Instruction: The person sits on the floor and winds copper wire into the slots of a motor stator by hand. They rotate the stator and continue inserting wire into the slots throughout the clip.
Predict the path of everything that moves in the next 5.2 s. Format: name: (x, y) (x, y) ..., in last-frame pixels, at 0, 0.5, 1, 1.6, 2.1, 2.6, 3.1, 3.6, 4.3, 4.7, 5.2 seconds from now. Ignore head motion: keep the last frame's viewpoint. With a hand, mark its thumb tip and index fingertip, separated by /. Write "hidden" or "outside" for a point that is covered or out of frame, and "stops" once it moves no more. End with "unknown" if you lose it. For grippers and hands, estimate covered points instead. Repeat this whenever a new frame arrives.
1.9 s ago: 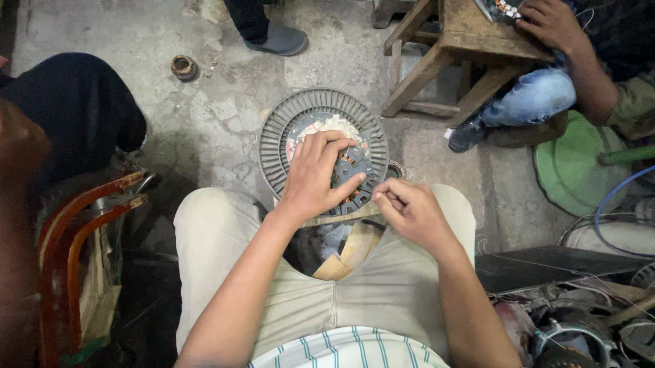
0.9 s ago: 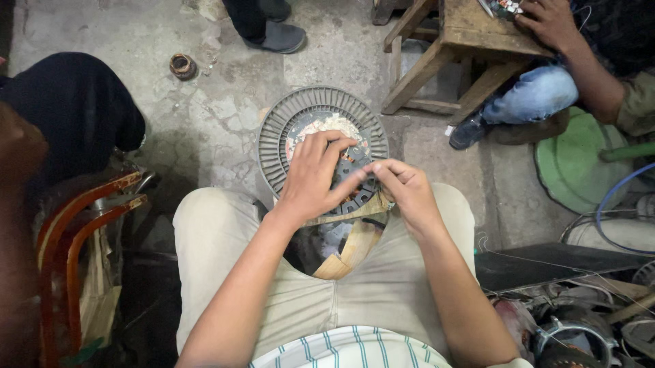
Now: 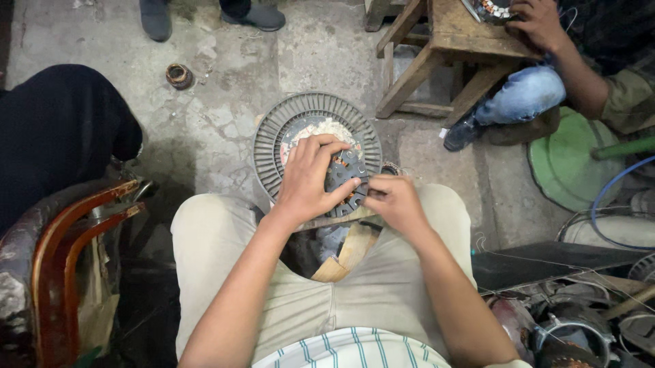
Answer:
thin copper wire: (364, 185) (368, 193) (349, 189) (375, 176) (362, 199) (347, 183) (378, 178) (364, 186) (369, 196) (366, 202) (371, 196)
right hand: (364, 198)/(365, 192) (374, 196)/(372, 196) (363, 193)/(355, 190) (380, 178)/(377, 180) (369, 206)/(369, 203) (361, 186)/(352, 182) (386, 179)/(381, 179) (367, 195)/(366, 188) (374, 201)/(373, 196) (371, 205)/(372, 202) (373, 199)/(374, 202)

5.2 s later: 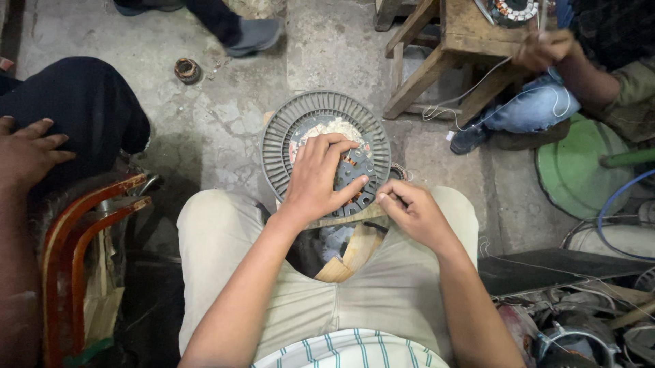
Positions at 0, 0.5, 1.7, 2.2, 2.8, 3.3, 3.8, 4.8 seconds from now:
thin copper wire: (377, 196) (381, 199) (378, 181) (372, 202) (373, 189) (370, 171) (365, 184) (365, 181)
left hand: (363, 181)/(353, 144) (364, 180)/(352, 143) (364, 183)/(353, 146) (364, 184)/(354, 146) (365, 178)/(349, 140) (306, 157)/(303, 127) (51, 166)/(76, 157) (30, 170)/(65, 154)
right hand: (379, 200)/(379, 202) (384, 203)/(385, 205) (387, 196)/(385, 180) (379, 207)/(376, 199) (380, 196)/(377, 193) (368, 181)/(362, 178) (372, 188)/(364, 184) (373, 185)/(365, 180)

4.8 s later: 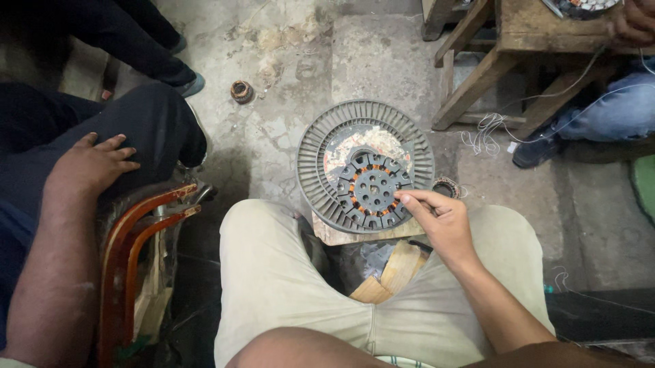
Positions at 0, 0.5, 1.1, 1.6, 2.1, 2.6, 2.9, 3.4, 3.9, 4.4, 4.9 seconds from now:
left hand: (106, 173)/(133, 160) (121, 166)/(139, 161) (124, 167)/(140, 160) unknown

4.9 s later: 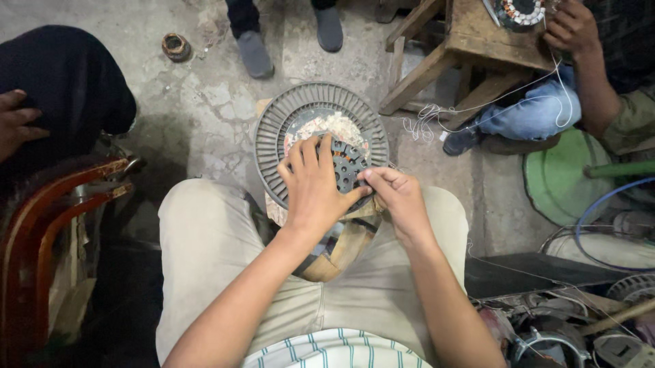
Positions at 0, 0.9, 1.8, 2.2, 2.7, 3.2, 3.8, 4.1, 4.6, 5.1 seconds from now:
thin copper wire: (361, 175) (362, 172) (359, 171) (363, 170) (366, 169) (359, 181) (363, 187) (359, 191) (361, 168) (344, 221)
left hand: (368, 193)/(325, 137) (349, 187)/(332, 140) (351, 192)/(347, 141) (350, 180)/(343, 137) (349, 176)/(346, 141) (348, 176)/(343, 141) (345, 172)/(342, 140) (343, 168)/(340, 137) (348, 175)/(342, 137) (341, 168)/(342, 138)
right hand: (368, 176)/(359, 179) (376, 172)/(362, 174) (366, 169)/(362, 173) (367, 171)/(366, 170) (371, 170)/(373, 168) (361, 187)/(361, 183) (371, 189)/(369, 187) (364, 190)/(362, 189) (371, 169)/(363, 169) (356, 218)/(351, 215)

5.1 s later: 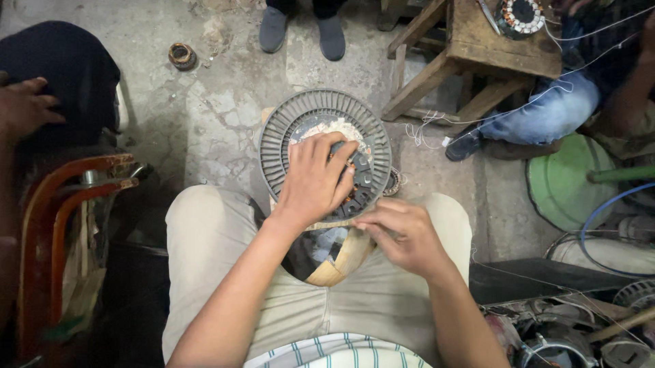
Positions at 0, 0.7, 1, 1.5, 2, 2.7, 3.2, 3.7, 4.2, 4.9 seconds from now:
thin copper wire: (354, 223) (388, 171) (371, 173) (374, 193) (378, 195) (374, 189) (377, 187) (372, 186) (368, 167) (373, 168)
left hand: (351, 171)/(353, 142) (360, 180)/(359, 147) (360, 182)/(359, 148) (360, 176)/(354, 142) (359, 174)/(352, 140) (360, 174)/(351, 140) (361, 174)/(353, 141) (361, 173)/(352, 139) (367, 183)/(356, 139) (366, 183)/(361, 149)
right hand: (366, 220)/(360, 217) (395, 172)/(392, 170) (370, 179)/(368, 173) (383, 199)/(379, 191) (390, 198)/(382, 190) (382, 191)/(381, 187) (391, 191)/(384, 191) (378, 192)/(373, 188) (385, 167)/(372, 169) (376, 170)/(372, 170)

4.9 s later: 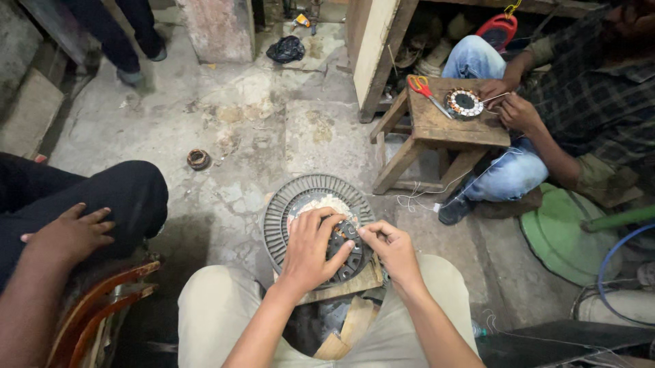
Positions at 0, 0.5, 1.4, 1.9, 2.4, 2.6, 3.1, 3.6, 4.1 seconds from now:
thin copper wire: (359, 231) (359, 231) (358, 245) (361, 248) (345, 247) (350, 229) (361, 229) (358, 249) (359, 246)
left hand: (350, 245)/(341, 216) (348, 243)/(339, 213) (346, 245)/(337, 216) (344, 238)/(335, 211) (343, 231)/(338, 209) (348, 240)/(334, 208) (350, 241)/(337, 210) (345, 235)/(335, 210) (345, 234)/(334, 210)
right hand: (362, 232)/(359, 233) (362, 232)/(361, 234) (354, 256)/(345, 246) (368, 254)/(366, 247) (352, 251)/(349, 247) (353, 231)/(348, 231) (366, 233)/(364, 231) (363, 255)/(361, 248) (363, 248)/(362, 248)

